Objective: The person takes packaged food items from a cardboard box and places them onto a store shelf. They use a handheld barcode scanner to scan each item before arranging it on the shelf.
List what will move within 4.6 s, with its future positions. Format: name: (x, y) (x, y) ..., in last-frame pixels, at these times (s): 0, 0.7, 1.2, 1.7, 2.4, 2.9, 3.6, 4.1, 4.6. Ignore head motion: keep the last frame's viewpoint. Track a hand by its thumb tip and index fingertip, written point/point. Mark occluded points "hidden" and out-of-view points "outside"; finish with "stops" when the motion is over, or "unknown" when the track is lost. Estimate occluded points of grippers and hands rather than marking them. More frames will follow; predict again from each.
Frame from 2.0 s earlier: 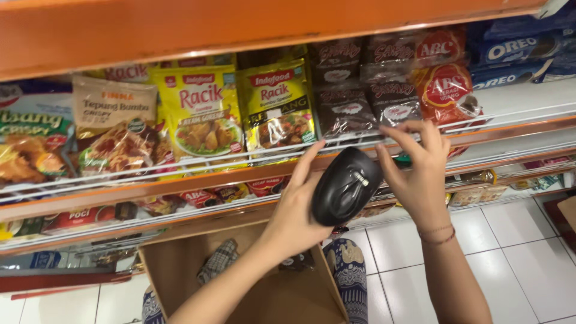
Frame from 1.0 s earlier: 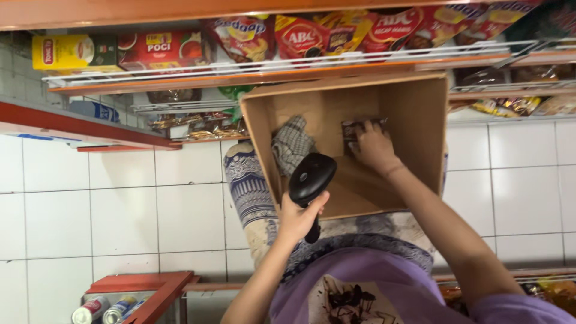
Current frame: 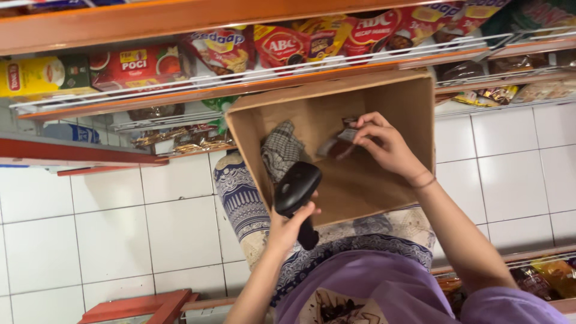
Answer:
black handheld barcode scanner: (298, 193) (362, 205) (391, 210) (406, 215) (448, 174) (551, 138) outside outside outside
brown Safari chocolate sprinkles packet: (342, 142) (417, 154) (474, 149) (467, 155) (463, 130) (573, 97) outside outside outside
left hand: (310, 207)/(308, 191) (373, 231)/(377, 194) (405, 237)/(400, 208) (420, 241)/(414, 216) (462, 207)/(462, 164) (539, 178)/(573, 136) (564, 31)/outside (563, 28)/outside (544, 29)/outside
right hand: (358, 143)/(358, 143) (463, 143)/(413, 116) (531, 161)/(484, 106) (502, 151)/(464, 104) (463, 153)/(467, 114) (517, 139)/(525, 112) outside outside outside

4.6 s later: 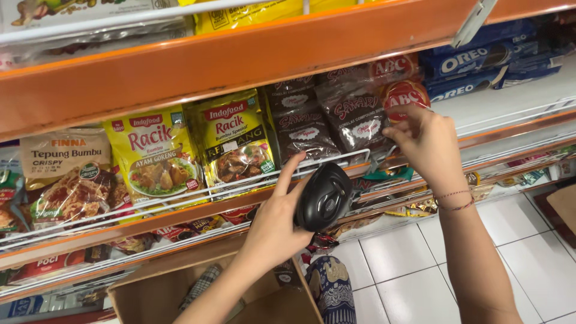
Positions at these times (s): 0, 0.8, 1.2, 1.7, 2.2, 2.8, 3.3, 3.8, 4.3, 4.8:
black handheld barcode scanner: (322, 197) (269, 296) outside outside outside outside outside outside outside outside
brown Safari chocolate sprinkles packet: (357, 114) (357, 126) stops
brown Safari chocolate sprinkles packet: (286, 274) (286, 274) (286, 274) (292, 260) (279, 275) outside outside (295, 308) (300, 310) (288, 316)
left hand: (312, 230)/(320, 177) (279, 321)/(270, 298) outside outside outside outside outside outside outside outside
right hand: (387, 132)/(393, 115) (353, 234)/(355, 218) (280, 316)/(276, 301) (291, 262)/(280, 249) (287, 271)/(285, 272) (291, 291)/(285, 291) (307, 311)/(269, 291) (305, 314)/(280, 288) (320, 314)/(289, 283) (302, 317)/(281, 277)

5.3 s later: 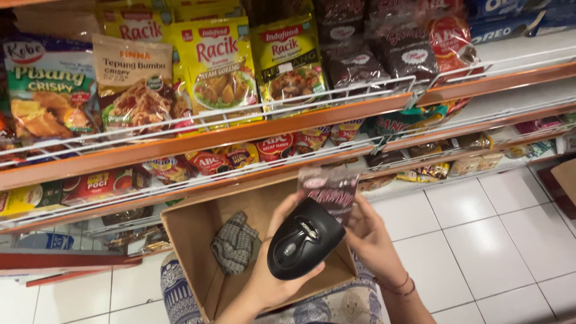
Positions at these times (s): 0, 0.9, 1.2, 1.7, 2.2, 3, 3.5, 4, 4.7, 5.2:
black handheld barcode scanner: (304, 239) (352, 130) (359, 126) (351, 119) (311, 178) (232, 301) (236, 306) (234, 308) (235, 306) (235, 304)
brown Safari chocolate sprinkles packet: (328, 192) (359, 59) (360, 46) (350, 44) (344, 48) stops
checked and grey-green cloth bundle: (234, 243) (234, 243) (234, 243) (234, 243) (234, 243) (234, 243) (247, 247) (287, 224) (284, 222) (291, 229)
left hand: (325, 266)/(320, 236) (347, 162)/(346, 106) (346, 158)/(351, 90) (338, 151)/(344, 84) (318, 194)/(310, 157) (248, 308)/(245, 306) (249, 320)/(242, 311) (247, 323)/(238, 307) (248, 319)/(241, 308) (251, 318)/(243, 311)
right hand: (337, 230)/(344, 188) (389, 96)/(397, 87) (372, 114)/(375, 91) (373, 97)/(368, 81) (363, 138)/(367, 126) (259, 260)/(241, 237) (264, 253)/(258, 253) (283, 231)/(282, 227) (281, 229)/(276, 222) (287, 237)/(289, 223)

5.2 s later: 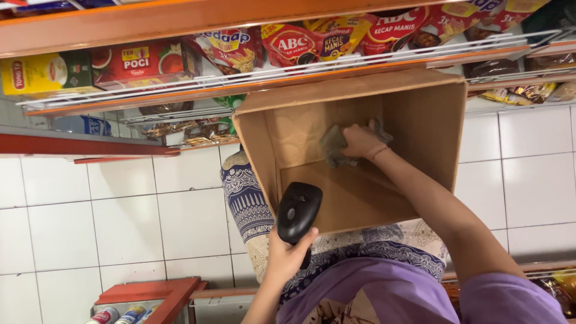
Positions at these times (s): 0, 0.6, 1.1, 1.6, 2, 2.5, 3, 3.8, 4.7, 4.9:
black handheld barcode scanner: (298, 214) (349, 172) (379, 173) (379, 179) (381, 203) (331, 250) (244, 234) (226, 235) (271, 192) (289, 180)
open brown cardboard box: (351, 151) (351, 151) (353, 157) (356, 165) (383, 236) outside outside (164, 265) (147, 245) (147, 245)
checked and grey-green cloth bundle: (353, 144) (342, 173) (344, 182) (338, 191) (339, 218) (278, 267) (184, 268) (204, 263) (237, 216) (249, 197)
green spray bottle: (230, 103) (230, 103) (230, 103) (230, 103) (230, 103) (230, 103) (230, 103) (230, 103) (230, 103) (237, 122)
left hand: (316, 231)/(306, 223) (373, 211)/(341, 178) (267, 164)/(241, 146) (246, 175)/(239, 157) (232, 232)/(225, 211) outside outside (201, 287)/(175, 310) (261, 153)/(265, 142) (263, 131)/(271, 134)
right hand: (341, 152)/(346, 137) (375, 194)/(373, 159) (378, 193)/(385, 164) (380, 201)/(384, 165) (385, 234)/(392, 183) (341, 285)/(339, 220) (258, 272)/(251, 220) (239, 251)/(231, 218) (274, 213)/(280, 177) (290, 203)/(298, 168)

